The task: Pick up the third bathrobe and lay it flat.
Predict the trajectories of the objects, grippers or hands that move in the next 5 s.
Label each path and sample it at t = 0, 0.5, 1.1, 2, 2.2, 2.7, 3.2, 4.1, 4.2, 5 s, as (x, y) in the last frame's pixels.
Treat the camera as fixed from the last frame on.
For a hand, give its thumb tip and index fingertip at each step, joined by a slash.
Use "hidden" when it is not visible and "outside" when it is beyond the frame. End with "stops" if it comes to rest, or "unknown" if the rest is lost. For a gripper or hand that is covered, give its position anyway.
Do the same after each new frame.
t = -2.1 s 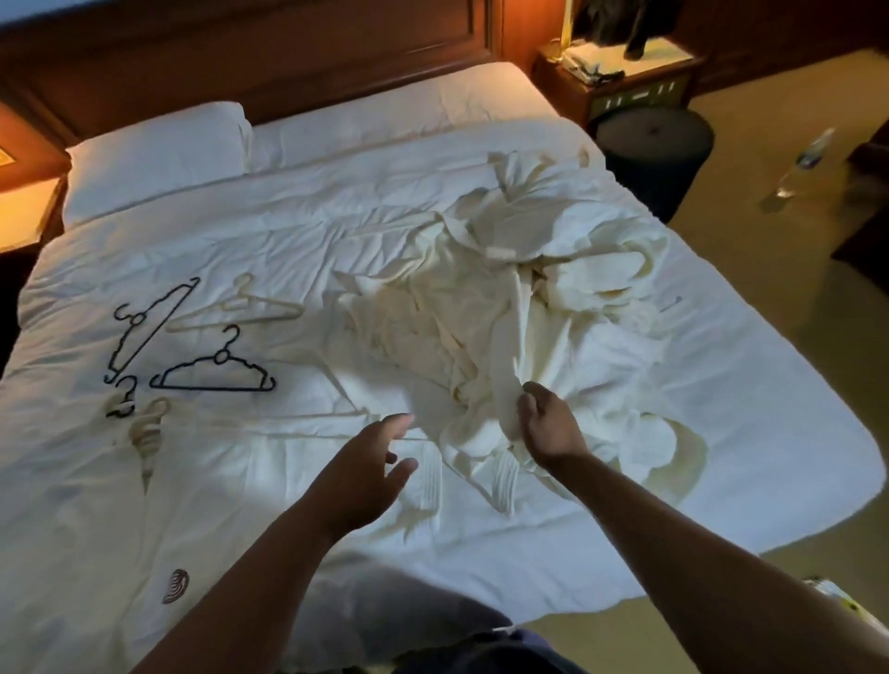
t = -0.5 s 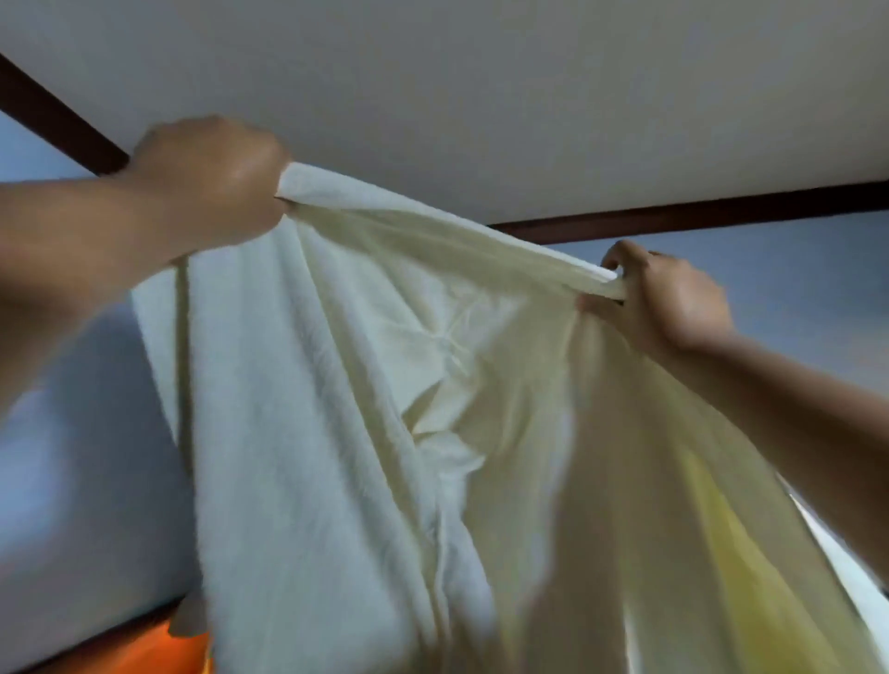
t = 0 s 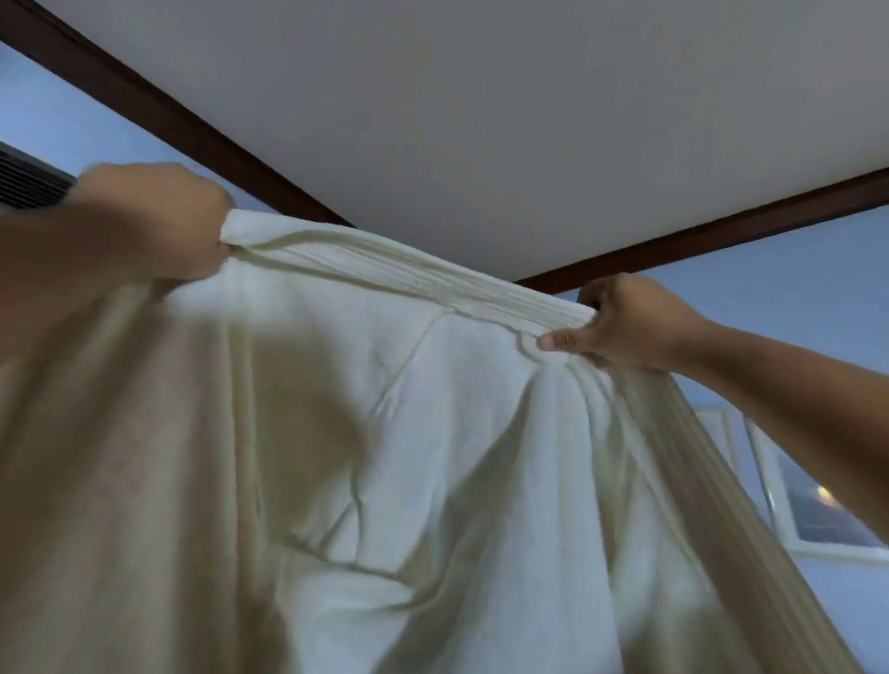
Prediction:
white bathrobe: (417, 486) outside outside outside outside outside outside outside hidden hidden
left hand: (229, 262)/(217, 258) outside outside outside outside outside outside outside outside unknown
right hand: (535, 341)/(587, 338) (203, 290)/(245, 299) outside outside outside outside outside outside outside unknown

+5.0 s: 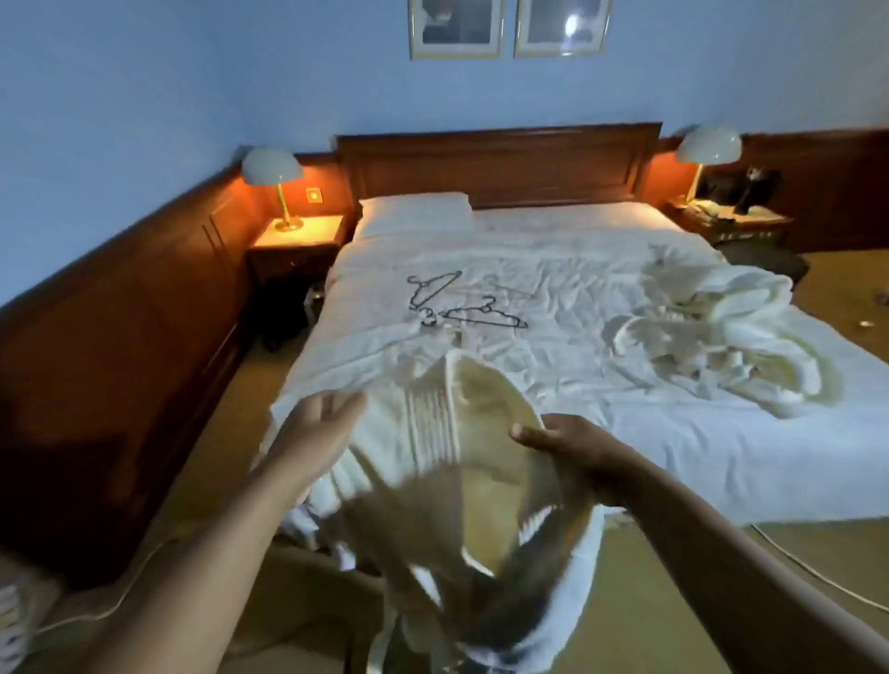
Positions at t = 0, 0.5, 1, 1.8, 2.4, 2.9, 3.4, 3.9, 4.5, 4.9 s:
white bathrobe: (451, 521) (432, 607) (436, 550) (447, 521) (489, 579) (525, 577) (423, 590) (394, 563) (380, 493) (465, 435)
left hand: (366, 394)/(351, 422) (437, 513)/(441, 536) (443, 481)/(442, 490) (450, 432)/(450, 431) (509, 500)/(465, 498) (527, 477)/(466, 454) (357, 440)/(351, 470) (307, 459)/(301, 480) (346, 418)/(344, 412) (462, 363)/(443, 379)
right hand: (503, 439)/(527, 461) (451, 427)/(464, 468) (458, 411)/(493, 424) (534, 435)/(516, 449) (504, 420)/(513, 447) (535, 408)/(531, 439) (463, 569)/(481, 554) (431, 426)/(453, 427) (418, 374)/(427, 376) (475, 332)/(478, 347)

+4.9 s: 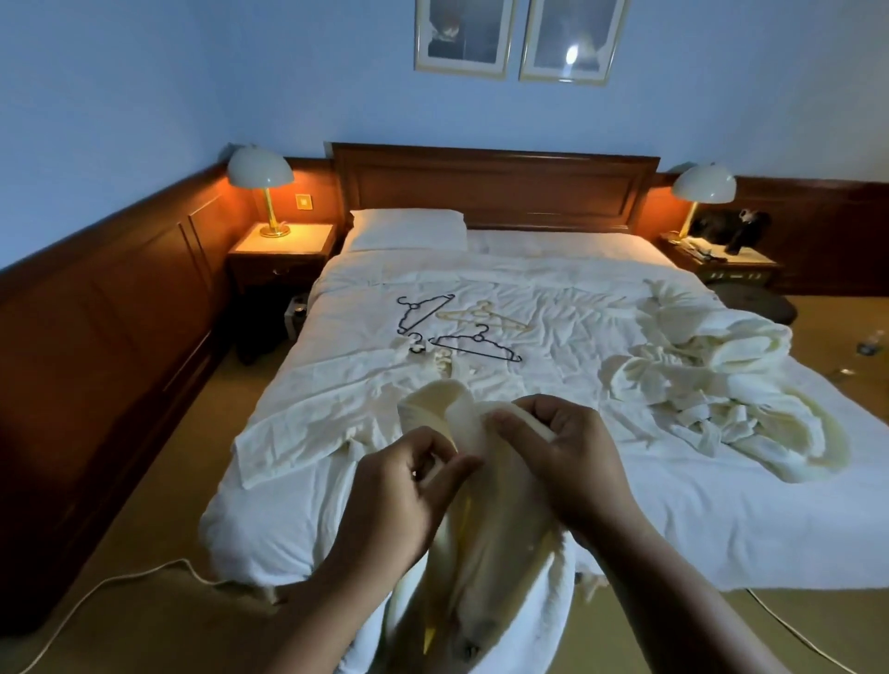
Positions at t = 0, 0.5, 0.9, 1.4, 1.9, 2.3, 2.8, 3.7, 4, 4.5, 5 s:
white bathrobe: (479, 556) (548, 523) (564, 507) (590, 458) (567, 409) (563, 469) (588, 445) (530, 466) (528, 492) (555, 490) (567, 501)
left hand: (479, 454)/(451, 469) (508, 427)/(498, 452) (507, 382)/(429, 412) (524, 367)/(465, 388) (494, 239)/(456, 276) (619, 300)/(585, 336) (493, 389)/(496, 411) (466, 296)/(473, 321) (492, 364)/(469, 390) (487, 413)/(437, 426) (487, 395)/(462, 379)
right hand: (496, 409)/(498, 429) (594, 395)/(589, 424) (689, 362)/(696, 386) (689, 314)/(719, 322) (688, 290)/(694, 321) (566, 386)/(551, 390) (658, 316)/(662, 325) (627, 437)/(637, 440) (642, 436)/(632, 437) (628, 386)/(636, 403) (642, 386)/(634, 381)

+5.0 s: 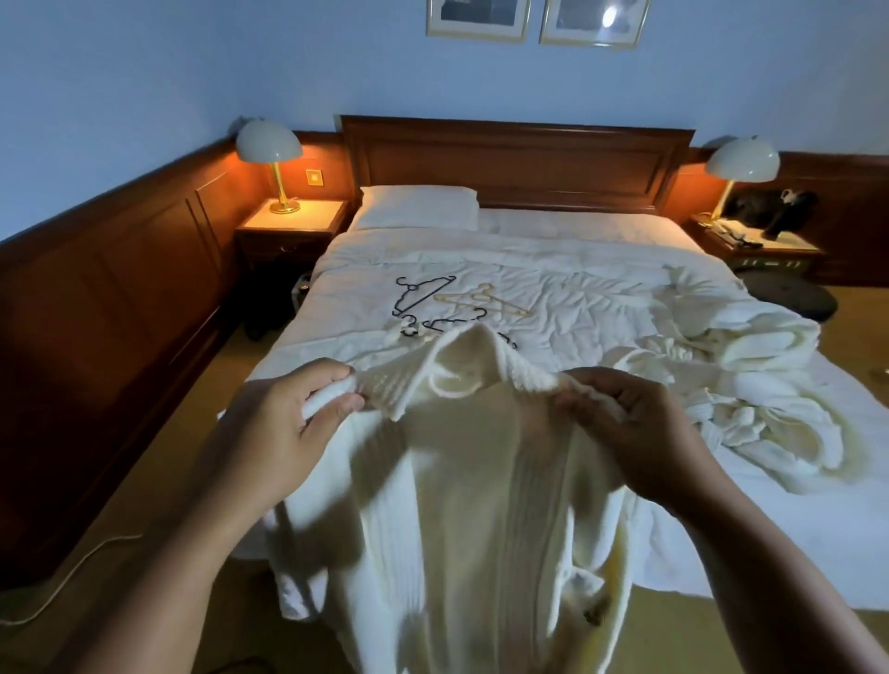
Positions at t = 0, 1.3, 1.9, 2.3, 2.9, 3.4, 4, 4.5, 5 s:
white bathrobe: (458, 521) (416, 314) (442, 370) (462, 354) (461, 375) (451, 373) (449, 360) (424, 389) (425, 383)
left hand: (367, 398)/(350, 377) (376, 190)/(365, 148) (417, 389)/(416, 385) (453, 386)/(449, 390) (461, 425)/(454, 430) (458, 436)/(443, 433) (393, 383)/(393, 398) (378, 446)/(369, 446) (376, 437)/(374, 444)
right hand: (561, 395)/(550, 388) (453, 193)/(468, 164) (486, 403)/(507, 382) (519, 363)/(521, 372) (506, 456)/(514, 461) (506, 468)/(513, 472) (487, 430)/(495, 439) (475, 467)/(483, 465) (489, 460)/(495, 465)

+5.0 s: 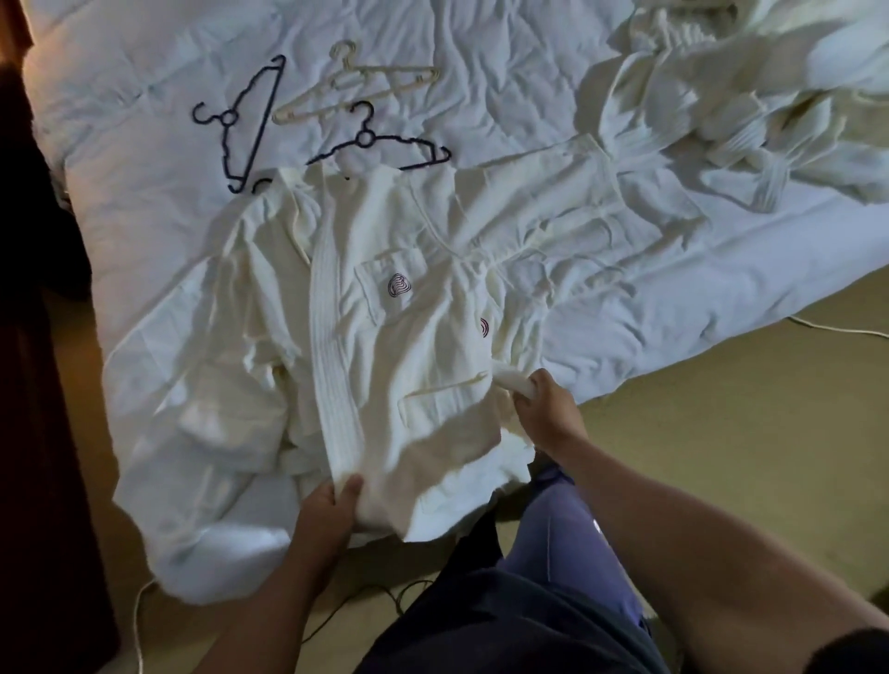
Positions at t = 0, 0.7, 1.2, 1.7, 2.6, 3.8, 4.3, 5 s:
white bathrobe: (375, 354) (374, 349) (366, 357) (404, 353) (383, 362) (322, 344) (289, 352) (319, 375)
left hand: (358, 477)/(359, 481) (379, 475)/(376, 493) (386, 494)/(386, 483) (474, 481)/(467, 491) (366, 531)/(379, 537) (236, 431)/(227, 405) (17, 498)/(19, 489) (254, 482)/(266, 452)
right hand: (519, 392)/(530, 395) (580, 279)/(603, 219) (522, 391)/(520, 405) (602, 378)/(620, 394) (486, 418)/(486, 407) (358, 422)/(364, 414) (364, 389)/(385, 389) (367, 473)/(366, 469)

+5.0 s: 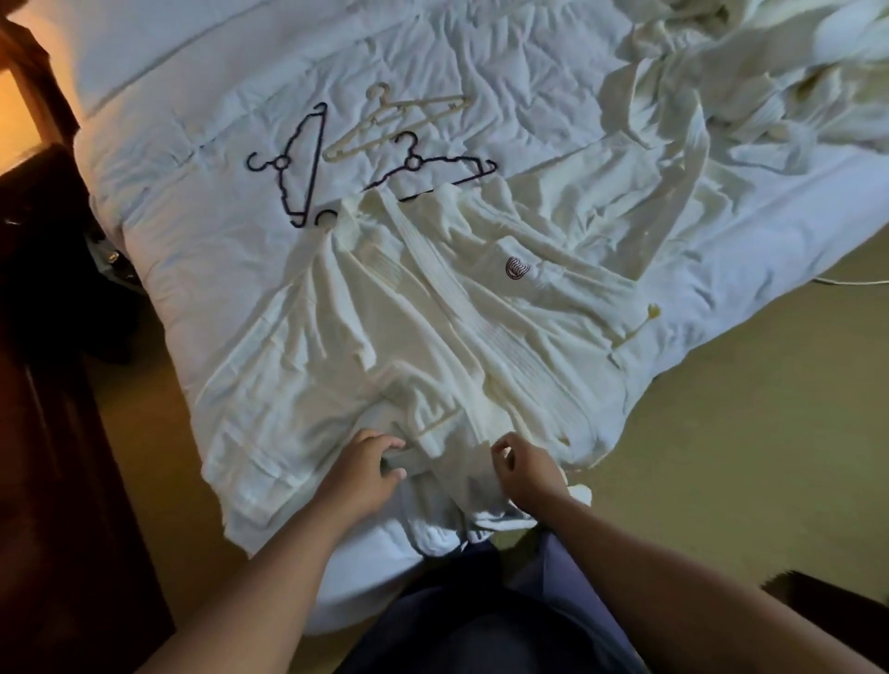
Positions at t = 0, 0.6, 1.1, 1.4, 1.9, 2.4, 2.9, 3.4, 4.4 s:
white bathrobe: (451, 361) (448, 369) (440, 378) (458, 363) (472, 360) (485, 365) (493, 362) (463, 346) (473, 339)
left hand: (400, 476)/(402, 447) (380, 495)/(383, 467) (373, 499)/(374, 468) (389, 498)/(386, 470) (456, 506)/(451, 498) (534, 468)/(517, 484) (577, 495)/(586, 511) (383, 582)/(390, 589) (484, 420)/(467, 424)
right hand: (501, 455)/(497, 453) (487, 473)/(527, 443) (510, 463)/(535, 464) (602, 374)/(618, 381) (658, 478)/(660, 485) (698, 508)/(693, 466) (694, 421)/(698, 382) (522, 474)/(538, 432) (573, 439)/(568, 387)

